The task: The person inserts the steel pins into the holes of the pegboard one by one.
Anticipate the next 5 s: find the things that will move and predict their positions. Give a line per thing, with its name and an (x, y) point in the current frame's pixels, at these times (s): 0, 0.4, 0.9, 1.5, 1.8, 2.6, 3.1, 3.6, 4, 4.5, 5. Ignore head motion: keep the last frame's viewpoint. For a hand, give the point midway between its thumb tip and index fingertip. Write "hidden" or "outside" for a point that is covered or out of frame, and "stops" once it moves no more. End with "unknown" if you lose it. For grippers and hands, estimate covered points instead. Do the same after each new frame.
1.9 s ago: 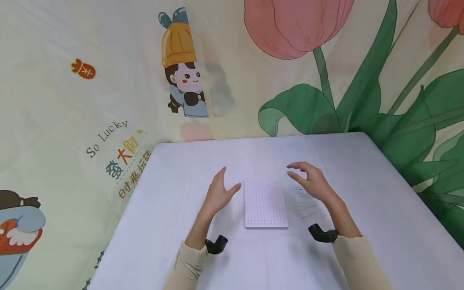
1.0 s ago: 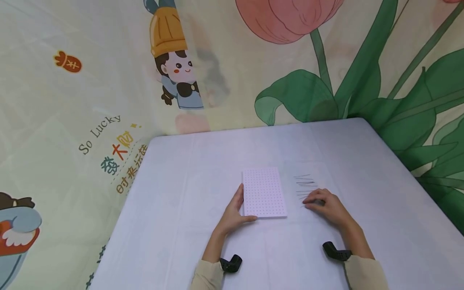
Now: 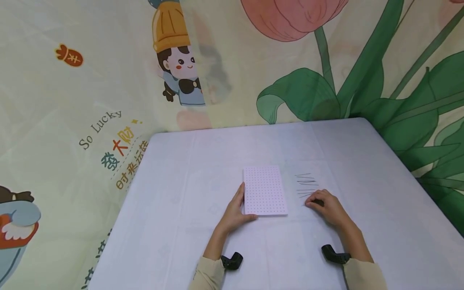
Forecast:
thin steel pin: (307, 204) (307, 201) (292, 200) (254, 206) stops
right hand: (306, 205) (306, 200) (292, 192) (254, 203) (253, 204) (252, 207) (253, 208) (251, 207) (269, 198) (307, 193) (305, 197)

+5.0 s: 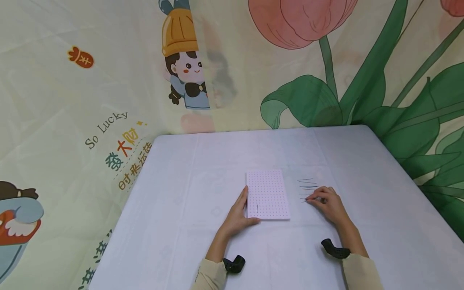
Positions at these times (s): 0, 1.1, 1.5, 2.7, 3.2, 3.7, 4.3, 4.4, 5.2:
thin steel pin: (307, 200) (297, 195) (281, 197) (257, 207) stops
right hand: (308, 201) (297, 193) (280, 192) (256, 206) (256, 208) (256, 209) (256, 210) (256, 209) (308, 194)

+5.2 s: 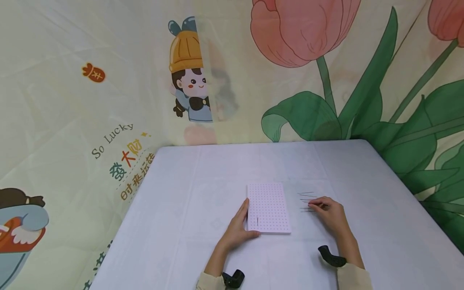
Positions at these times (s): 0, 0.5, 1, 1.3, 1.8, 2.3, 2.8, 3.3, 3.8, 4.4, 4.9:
thin steel pin: (309, 212) (307, 211) (306, 211) (303, 204) (282, 206) (264, 211) (258, 214) stops
right hand: (308, 206) (306, 211) (306, 210) (302, 203) (283, 199) (264, 207) (257, 213) stops

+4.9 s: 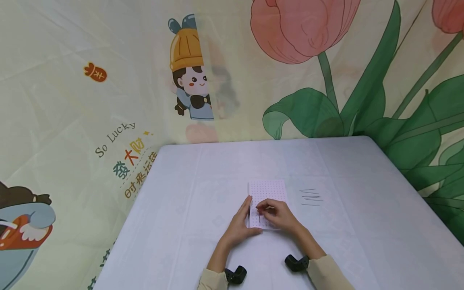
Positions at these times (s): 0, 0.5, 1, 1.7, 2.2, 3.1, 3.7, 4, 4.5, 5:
thin steel pin: (311, 205) (311, 205) (311, 205) (305, 203) (305, 204) (277, 200) (256, 207) stops
right hand: (259, 211) (283, 202) (306, 201) (307, 205) (306, 205) (279, 196) (259, 206) stops

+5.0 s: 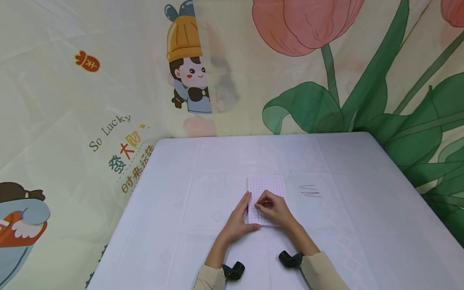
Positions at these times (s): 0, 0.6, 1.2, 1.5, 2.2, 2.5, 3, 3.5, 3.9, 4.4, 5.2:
thin steel pin: (313, 197) (313, 197) (313, 197) (313, 197) (313, 197) (313, 197) (309, 195) (308, 194) (294, 190) (269, 197) (257, 203)
right hand: (257, 206) (256, 206) (256, 207) (256, 205) (294, 191) (308, 192) (311, 197) (309, 193) (293, 187) (270, 192) (257, 201)

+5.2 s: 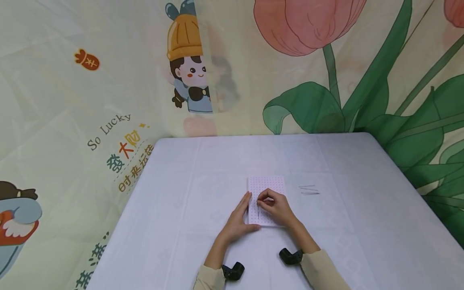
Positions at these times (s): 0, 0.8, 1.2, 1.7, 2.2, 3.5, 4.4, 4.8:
thin steel pin: (310, 194) (310, 194) (310, 194) (310, 194) (310, 194) (308, 194) (288, 191) (266, 196)
right hand: (257, 202) (256, 204) (255, 204) (256, 203) (264, 199) (309, 195) (288, 189) (267, 192)

